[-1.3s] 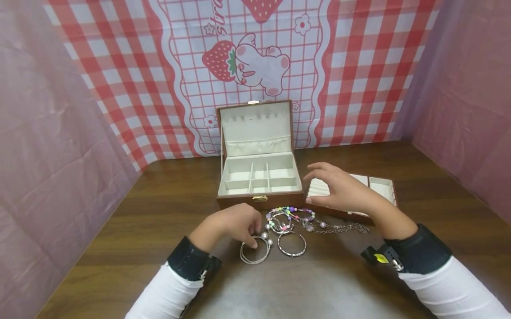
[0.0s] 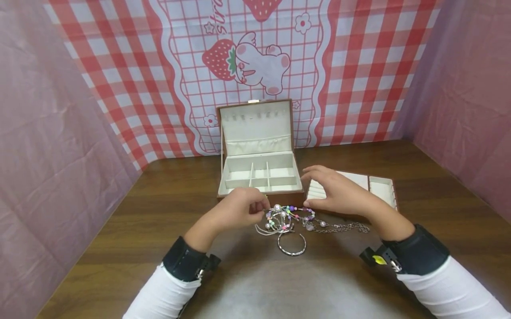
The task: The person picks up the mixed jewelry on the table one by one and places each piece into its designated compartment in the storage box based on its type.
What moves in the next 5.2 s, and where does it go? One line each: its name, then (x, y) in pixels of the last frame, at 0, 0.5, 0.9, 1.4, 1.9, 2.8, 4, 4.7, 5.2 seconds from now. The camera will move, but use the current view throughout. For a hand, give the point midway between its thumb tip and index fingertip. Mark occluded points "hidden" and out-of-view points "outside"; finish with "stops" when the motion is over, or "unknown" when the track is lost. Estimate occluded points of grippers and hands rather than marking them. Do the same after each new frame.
silver double-wire bangle with ball ends: (270, 222) (279, 203) (279, 192) (281, 187) (289, 175) (291, 146) (282, 137) (280, 154) (277, 167)
left hand: (269, 211) (272, 197) (274, 190) (275, 186) (255, 177) (227, 182) stops
right hand: (308, 192) (296, 204) (291, 199) (293, 194) (299, 179) (301, 146) (291, 135) (286, 152) (285, 163)

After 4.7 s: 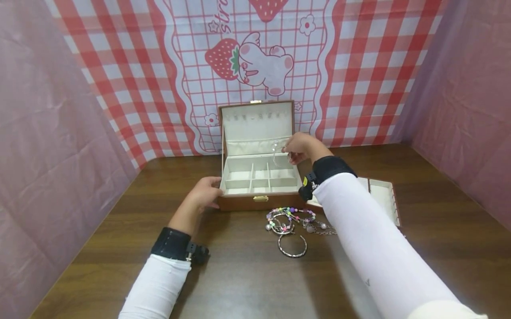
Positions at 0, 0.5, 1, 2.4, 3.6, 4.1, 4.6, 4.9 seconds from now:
silver double-wire bangle with ball ends: (282, 155) (279, 168) (278, 168) (283, 175) stops
right hand: (287, 153) (286, 164) (291, 164) (296, 160) (305, 175) (309, 192) (307, 201) (306, 207)

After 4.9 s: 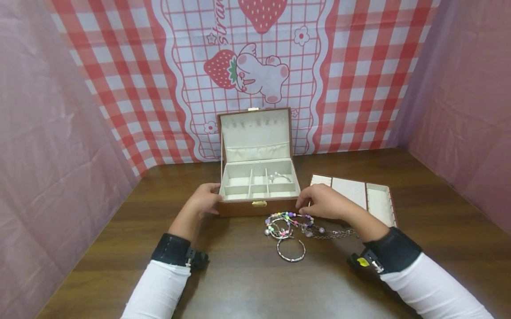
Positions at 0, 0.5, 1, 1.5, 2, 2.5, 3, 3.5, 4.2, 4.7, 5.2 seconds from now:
silver patterned open bangle: (291, 249) (291, 249) (291, 249) (291, 251) (296, 251) (291, 239) (282, 215) (278, 202) (274, 199) (269, 192) (257, 175)
left hand: (227, 190) (227, 190) (227, 190) (228, 190) (225, 188) (225, 178) (266, 199) (271, 199) (267, 193) (263, 186) (255, 168)
right hand: (303, 210) (301, 225) (305, 240) (307, 242) (310, 237) (307, 227) (301, 209) (296, 202) (291, 197) (300, 183) (302, 180)

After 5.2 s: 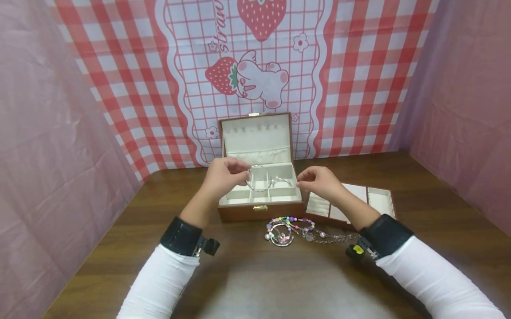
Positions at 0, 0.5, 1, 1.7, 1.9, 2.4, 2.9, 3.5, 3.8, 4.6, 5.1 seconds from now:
silver patterned open bangle: (258, 178) (250, 165) (248, 154) (243, 163) (242, 169) (242, 179) (242, 187) stops
left hand: (255, 171) (248, 157) (245, 150) (243, 156) (243, 163) (244, 174) (243, 172) (257, 172) (262, 180) (256, 200) (260, 210)
right hand: (302, 183) (301, 183) (301, 186) (301, 185) (300, 186) (300, 186) (301, 185) (301, 185) (302, 185) (306, 205) (311, 220)

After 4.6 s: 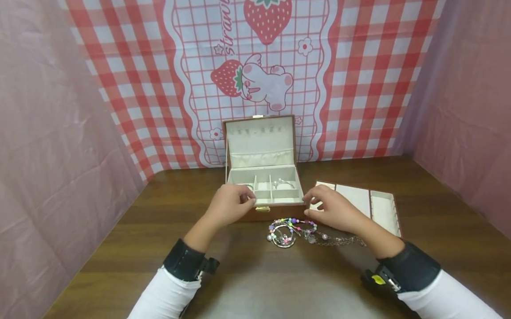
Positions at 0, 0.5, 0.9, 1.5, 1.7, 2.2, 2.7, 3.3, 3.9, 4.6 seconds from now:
left hand: (260, 201) (263, 211) (267, 221) (267, 225) stops
right hand: (309, 207) (314, 222) (317, 231) (326, 231) (325, 224) (323, 226) (323, 237) (317, 230) (304, 230) (305, 222)

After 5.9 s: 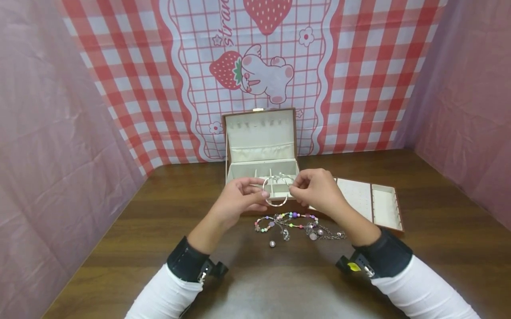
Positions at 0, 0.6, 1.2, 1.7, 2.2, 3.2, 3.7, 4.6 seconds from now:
bright silver twisted bangle: (275, 191) (267, 180) (268, 161) (272, 160) (279, 165) (286, 187) (287, 193) (287, 196)
left hand: (272, 188) (263, 177) (264, 157) (270, 154) (278, 159) (289, 183) (290, 186) (293, 178)
right hand: (298, 191) (293, 181) (307, 178) (307, 183) stops

